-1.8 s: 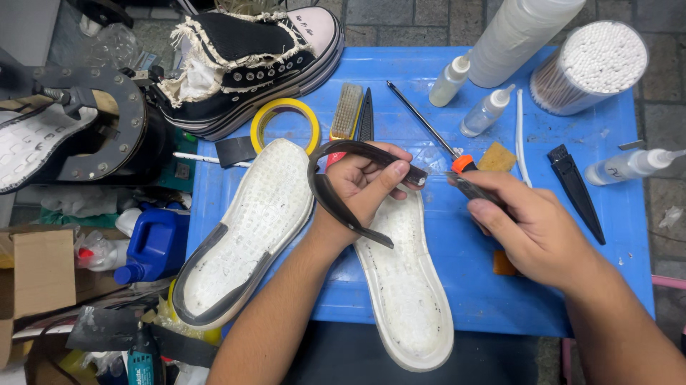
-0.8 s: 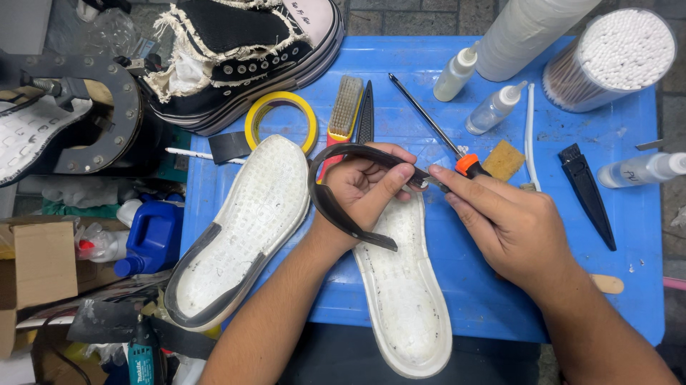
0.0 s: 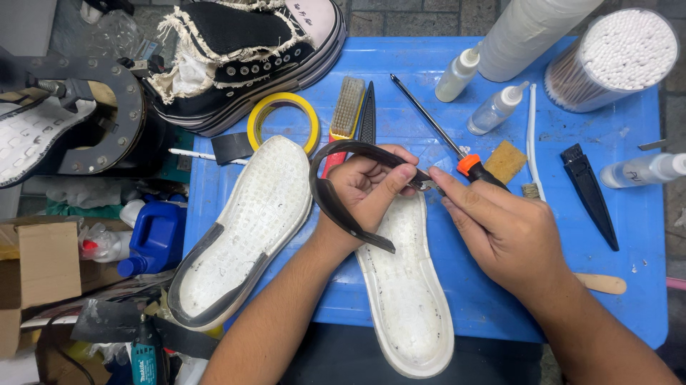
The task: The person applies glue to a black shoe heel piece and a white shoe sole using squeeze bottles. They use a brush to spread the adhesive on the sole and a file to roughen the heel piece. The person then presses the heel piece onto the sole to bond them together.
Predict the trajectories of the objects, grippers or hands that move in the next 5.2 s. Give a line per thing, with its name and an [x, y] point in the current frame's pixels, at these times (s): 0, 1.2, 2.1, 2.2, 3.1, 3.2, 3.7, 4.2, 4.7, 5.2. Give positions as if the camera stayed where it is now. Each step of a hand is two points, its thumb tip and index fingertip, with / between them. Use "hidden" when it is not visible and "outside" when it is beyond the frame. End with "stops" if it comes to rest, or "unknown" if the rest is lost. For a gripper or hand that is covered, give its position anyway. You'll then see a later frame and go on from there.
black curved heel piece: [323, 188] [324, 195] [336, 189] [338, 188] [335, 184] [335, 184] [334, 177] [340, 187] [335, 186] [335, 182]
red and grey utility knife: [437, 186] [485, 222] [490, 222] [478, 206] [458, 193] [457, 194] [473, 211] [461, 196] [464, 199] [467, 219]
left hand: [407, 170]/[413, 159] [412, 174]/[418, 161] [417, 173]/[423, 162] [418, 174]/[423, 163] [421, 171]/[427, 160] stops
right hand: [446, 206]/[435, 170] [478, 231]/[473, 211] [470, 230]/[468, 210] [468, 219]/[464, 197] [456, 199]/[455, 173] [456, 199]/[455, 175] [453, 209]/[453, 180] [457, 200]/[460, 176] [457, 202]/[460, 177] [450, 217]/[458, 180]

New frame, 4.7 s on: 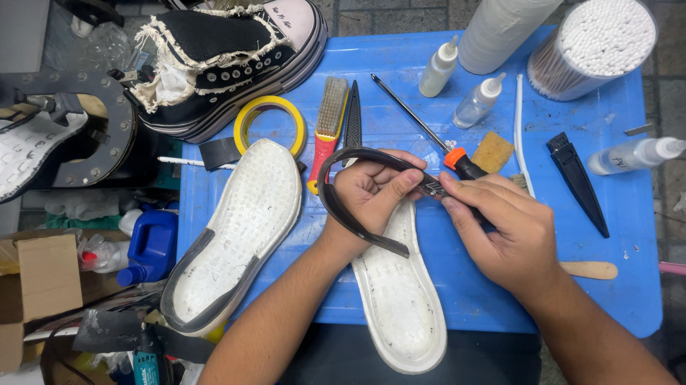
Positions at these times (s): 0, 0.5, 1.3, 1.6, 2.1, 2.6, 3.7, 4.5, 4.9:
black curved heel piece: [326, 190] [326, 186] [334, 148] [317, 139] [174, 242] [276, 248] [401, 215] [400, 212] [402, 209]
red and grey utility knife: [452, 199] [456, 219] [530, 208] [558, 243] stops
all-white shoe sole: [399, 283] [399, 283] [399, 283] [399, 283] [365, 249] [266, 171] stops
left hand: [414, 174]/[420, 163] [414, 172]/[421, 161] [372, 143]/[385, 155] [349, 136]/[363, 149] [247, 240]/[266, 240] [317, 264]/[332, 271] [389, 179]/[396, 160] [379, 180]/[387, 163] [381, 179]/[388, 162]
right hand: [446, 202]/[447, 178] [439, 217]/[445, 180] [523, 213]/[520, 198] [432, 263]/[438, 253] [392, 227]/[407, 231] [308, 174]/[321, 178] [426, 188]/[433, 178] [479, 142]/[512, 86] [631, 170]/outside

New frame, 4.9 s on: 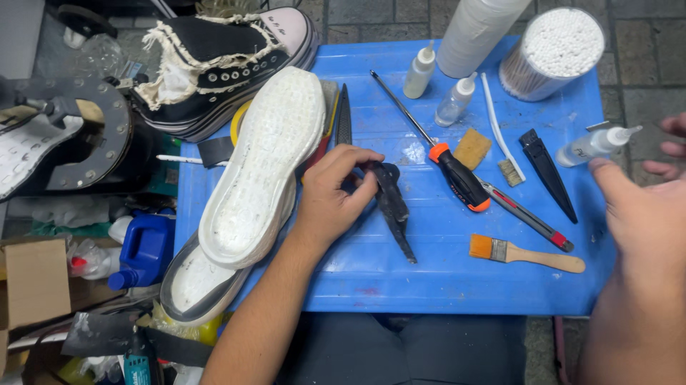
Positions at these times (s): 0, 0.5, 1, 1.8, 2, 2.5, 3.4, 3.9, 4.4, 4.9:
black curved heel piece: [391, 201] [390, 203] [385, 201] [388, 201] [389, 205] [391, 206] [385, 203] [377, 197] [374, 197] [370, 197]
small squeeze bottle with handwritten label: [594, 145] [523, 177] [432, 211] [437, 209] [433, 200] [433, 205] [435, 211] [430, 213] [427, 226] [425, 229]
left hand: [372, 174]/[378, 158] [371, 176]/[378, 158] [366, 172]/[374, 154] [370, 177]/[376, 160] [370, 180]/[377, 163] [372, 183]/[379, 166] [367, 177]/[373, 161] [355, 170]/[361, 155] stops
right hand: [592, 163]/[649, 129] [504, 197]/[531, 162] [427, 233]/[406, 196] [425, 222]/[418, 191] [423, 220]/[416, 188] [420, 223]/[414, 192] [424, 228]/[417, 199] [422, 232]/[416, 205] [423, 244]/[415, 217] [421, 246]/[415, 221]

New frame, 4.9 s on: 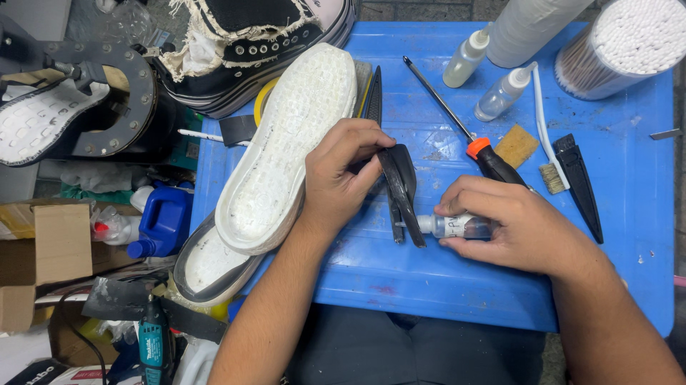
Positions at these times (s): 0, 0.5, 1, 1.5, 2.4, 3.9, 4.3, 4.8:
black curved heel piece: [399, 186] [393, 179] [393, 179] [393, 177] [411, 191] [405, 202] stops
small squeeze bottle with handwritten label: [457, 226] [459, 224] [466, 223] [466, 227] [471, 207] [470, 196] [467, 194] [464, 197]
left hand: [386, 153]/[387, 140] [381, 147]/[380, 138] [377, 145]/[378, 138] [376, 146]/[378, 137] [390, 166]/[406, 141] [397, 172]/[412, 153] stops
right hand: [449, 243]/[446, 215] [452, 244]/[448, 218] [459, 243]/[454, 217] [462, 247]/[455, 221] [460, 222]/[457, 188] [457, 215]/[457, 182] [453, 214]/[452, 182] [448, 215]/[445, 183]

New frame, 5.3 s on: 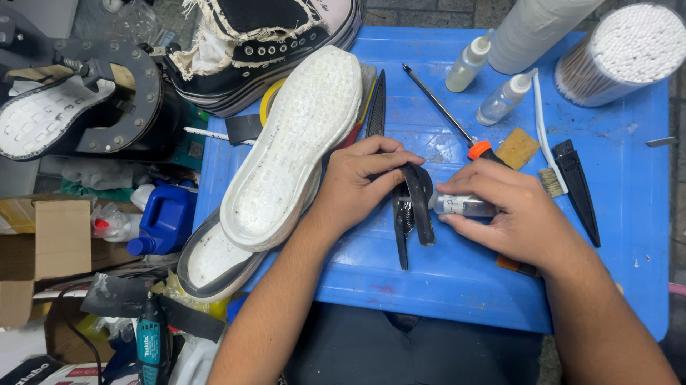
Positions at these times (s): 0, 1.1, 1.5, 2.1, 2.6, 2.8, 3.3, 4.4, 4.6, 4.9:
black curved heel piece: [416, 203] [420, 203] [417, 199] [422, 199] [419, 199] [422, 196] [419, 198] [420, 179] [423, 171] [427, 160]
small squeeze bottle with handwritten label: [464, 205] [459, 203] [461, 210] [462, 202] [471, 205] [476, 198] [461, 216] [487, 175] stops
left hand: [401, 176]/[418, 158] [402, 178]/[417, 158] [399, 176]/[415, 156] [400, 174]/[415, 154] [397, 174]/[413, 152] [398, 175]/[413, 153] [397, 173]/[413, 150] [392, 162]/[406, 134] [392, 159]/[405, 131] [397, 159]/[402, 126]
right hand: [447, 219]/[441, 187] [446, 222]/[440, 189] [447, 227]/[439, 194] [452, 222]/[444, 189] [457, 220]/[453, 189] [463, 218]/[458, 189] [452, 232]/[442, 202] [521, 222]/[577, 148] [504, 335]/[566, 299] [453, 376]/[476, 349]

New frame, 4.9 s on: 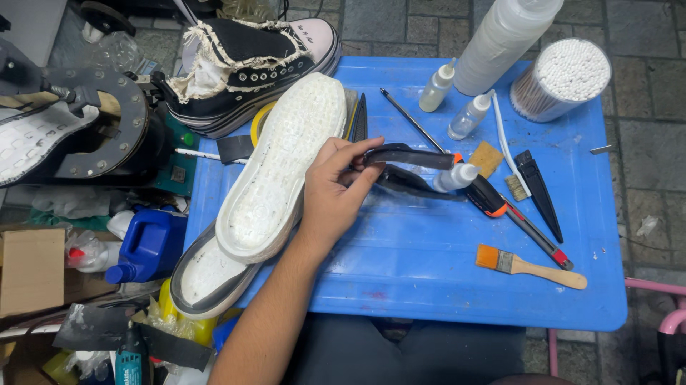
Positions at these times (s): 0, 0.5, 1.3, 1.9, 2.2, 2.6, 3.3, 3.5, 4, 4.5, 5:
black curved heel piece: [405, 167] [397, 143] [404, 136] [409, 146] [410, 150] [403, 187] [385, 201] [387, 191] [385, 191] stops
small squeeze bottle with handwritten label: [456, 178] [456, 178] [456, 178] [456, 178] [456, 178] [456, 178] [456, 178] [456, 178] [437, 177] [431, 174] [441, 190]
left hand: [379, 168]/[381, 138] [380, 167]/[366, 141] [390, 175]/[368, 147] [396, 183]/[376, 155] [401, 192]/[380, 159] [380, 165]/[385, 164] [383, 177]/[384, 173] [379, 174]/[377, 172] [378, 172]/[375, 168] [377, 170]/[374, 166] [374, 167]/[373, 161]
right hand: [443, 357]/[461, 324] [418, 380]/[428, 357] [403, 191]/[391, 189] [402, 179]/[394, 180] [403, 177]/[392, 178] [404, 211]/[401, 216] [405, 220]/[410, 228] [444, 219]/[461, 224] [441, 198]/[452, 166] [435, 200]/[437, 168] [442, 211]/[441, 178]

